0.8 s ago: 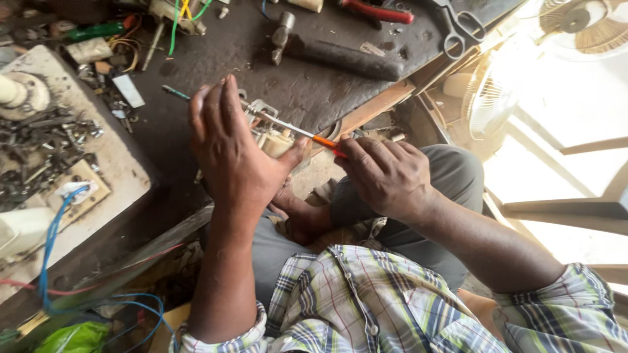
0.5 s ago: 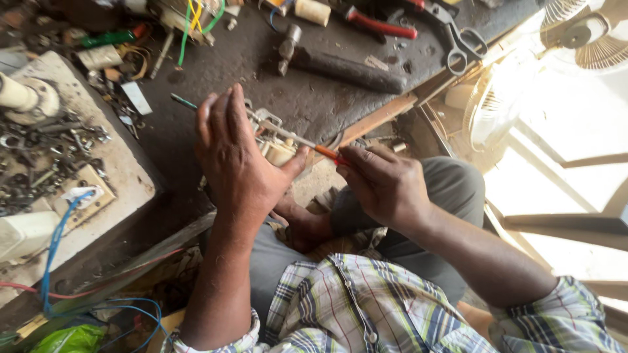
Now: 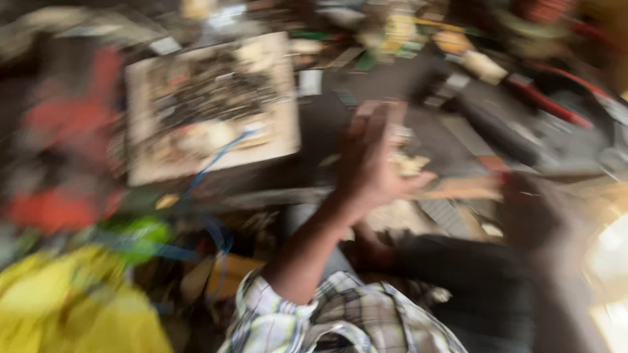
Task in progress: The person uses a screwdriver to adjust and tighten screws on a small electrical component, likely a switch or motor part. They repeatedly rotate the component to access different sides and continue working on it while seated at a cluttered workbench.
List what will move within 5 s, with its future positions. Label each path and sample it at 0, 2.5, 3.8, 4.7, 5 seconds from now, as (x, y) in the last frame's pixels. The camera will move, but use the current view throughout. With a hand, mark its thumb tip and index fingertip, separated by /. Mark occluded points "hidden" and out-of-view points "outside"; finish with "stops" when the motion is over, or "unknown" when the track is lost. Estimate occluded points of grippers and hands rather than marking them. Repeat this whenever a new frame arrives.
small metal fan motor with white plastic gearbox: (400, 149) (422, 153) (384, 160) (333, 137) (353, 94)
red-handled screwdriver: (489, 162) (518, 101) stops
left hand: (427, 172)/(399, 102) (267, 91)/(272, 102) (427, 188)/(449, 122) (406, 160)/(383, 117) (438, 114)/(422, 77)
right hand: (506, 187)/(509, 190) (533, 146)/(534, 143) (436, 221)/(437, 199) (396, 227)/(387, 209) (404, 223)/(400, 209)

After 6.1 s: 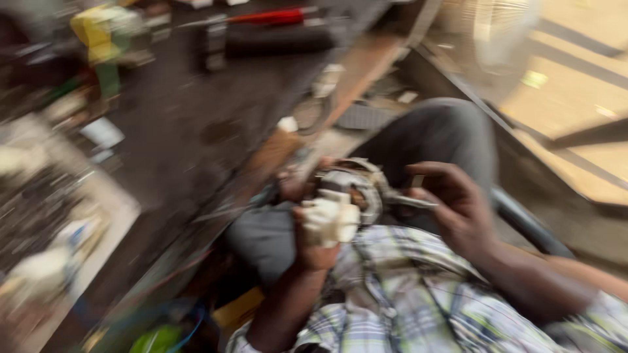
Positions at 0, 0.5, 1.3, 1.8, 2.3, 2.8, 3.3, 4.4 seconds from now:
small metal fan motor with white plastic gearbox: (345, 199) (330, 196) (246, 158) (253, 138) (247, 149) (253, 143) (247, 144) (380, 172)
long thin metal screw: (417, 181) (347, 134) (327, 136) (326, 120) (254, 128) (254, 123) hidden hidden
left hand: (299, 231)/(307, 158) (313, 274)/(273, 182) (272, 168)/(185, 154) (267, 137)/(212, 102) (245, 144)/(199, 126) (254, 141)/(206, 119) (259, 149)/(216, 134) (449, 221)/(424, 178)
right hand: (416, 192)/(409, 171) (351, 143)/(341, 126) (337, 131)/(334, 126) (346, 128)/(337, 123) (272, 134)/(258, 126) (270, 128)/(259, 121) (277, 141)/(268, 131) (487, 226)/(489, 213)

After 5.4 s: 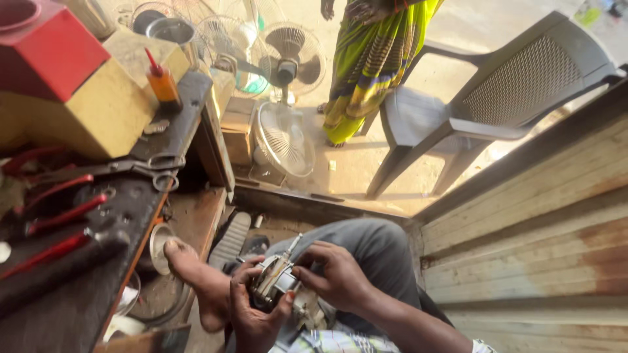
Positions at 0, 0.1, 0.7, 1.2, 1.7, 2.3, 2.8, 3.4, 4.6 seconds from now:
small metal fan motor with white plastic gearbox: (277, 282) (276, 268) (261, 235) (261, 241) (264, 244) (259, 252) (262, 250) (252, 257) (295, 235)
red-handled screwdriver: (29, 262) (29, 262) (29, 262) (29, 262) (29, 262) (29, 262) (29, 262) (29, 262) (346, 251)
left hand: (290, 292)/(258, 268) (285, 277)/(258, 254) (271, 243)/(249, 229) (273, 247)/(247, 228) (276, 250)/(256, 225) (273, 257)/(258, 233) (271, 258)/(254, 233) (262, 254)/(248, 231) (302, 236)/(287, 215)
right hand: (295, 270)/(301, 266) (291, 256)/(296, 254) (274, 227)/(277, 224) (278, 233)/(283, 231) (277, 236)/(281, 230) (274, 240)/(282, 239) (259, 232)/(262, 211) (74, 267)/(37, 262) (361, 270)/(362, 255)

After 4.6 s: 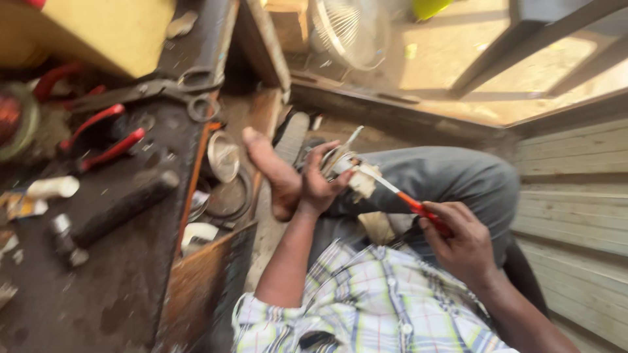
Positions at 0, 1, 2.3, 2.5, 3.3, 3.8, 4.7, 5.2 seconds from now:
small metal fan motor with white plastic gearbox: (343, 168) (344, 169) (342, 167) (342, 166) (342, 167) (335, 164) (328, 162) (333, 162)
red-handled screwdriver: (404, 197) (511, 188) (389, 183) (388, 183) (388, 182) (389, 170) (385, 170) (389, 166)
left hand: (351, 170)/(334, 142) (352, 172)/(335, 145) (351, 174)/(336, 144) (351, 174)/(335, 144) (351, 174)/(336, 145) (338, 167)/(324, 141) (332, 167)/(318, 142) (338, 166)/(324, 141)
right hand: (422, 221)/(426, 204) (470, 196)/(476, 178) (410, 207)/(410, 191) (410, 207)/(409, 192) (411, 208)/(407, 190) (407, 190)/(402, 175) (400, 189)/(404, 180) (409, 187)/(403, 170)

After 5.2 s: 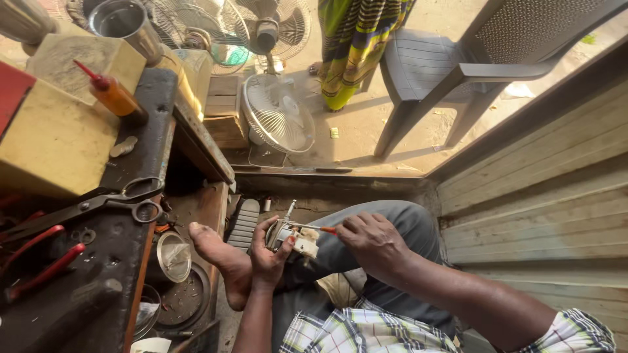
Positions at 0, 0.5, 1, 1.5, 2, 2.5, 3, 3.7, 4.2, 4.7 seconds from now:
small metal fan motor with white plastic gearbox: (286, 236) (285, 241) (285, 236) (287, 237) (289, 238) (289, 238) (289, 237) (299, 241) (299, 239) (303, 237)
red-handled screwdriver: (327, 229) (324, 231) (327, 228) (327, 229) (330, 232) (331, 233) (333, 229) (339, 238) stops
left hand: (290, 239)/(275, 220) (291, 240)/(275, 221) (289, 236)/(274, 217) (293, 238)/(277, 219) (296, 239)/(278, 220) (296, 241)/(279, 221) (297, 238)/(280, 219) (307, 246)/(286, 224) (305, 244)/(286, 223) (308, 241)/(289, 220)
right hand: (349, 243)/(340, 230) (346, 244)/(338, 231) (348, 242)/(341, 231) (349, 244)/(343, 230) (345, 243)/(346, 232) (341, 243)/(349, 237) (345, 241)/(352, 231) (351, 246)/(356, 237) stops

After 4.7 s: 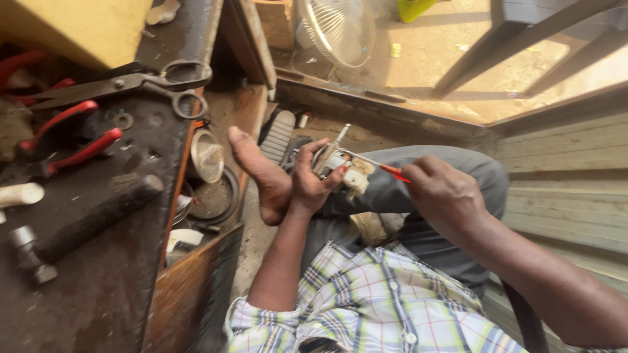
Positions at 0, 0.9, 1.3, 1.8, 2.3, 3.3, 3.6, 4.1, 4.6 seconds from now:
small metal fan motor with white plastic gearbox: (336, 163) (329, 163) (326, 161) (327, 162) (327, 162) (321, 170) (314, 170) (321, 164) (327, 169)
red-handled screwdriver: (386, 168) (379, 167) (377, 166) (377, 167) (376, 166) (372, 172) (366, 169) (375, 165) (378, 170)
left hand: (342, 168)/(322, 142) (338, 168)/(318, 143) (336, 166)/(316, 140) (338, 167)/(316, 141) (337, 168)/(317, 142) (329, 175)/(311, 149) (323, 172)/(305, 148) (329, 168)/(311, 142) (337, 173)/(316, 148)
right hand: (406, 183)/(404, 173) (392, 182)/(399, 174) (390, 182)/(397, 175) (394, 182)/(395, 172) (393, 184)/(396, 169) (392, 182)/(392, 177) (376, 179)/(388, 172) (389, 174)/(398, 175) (389, 182)/(400, 177)

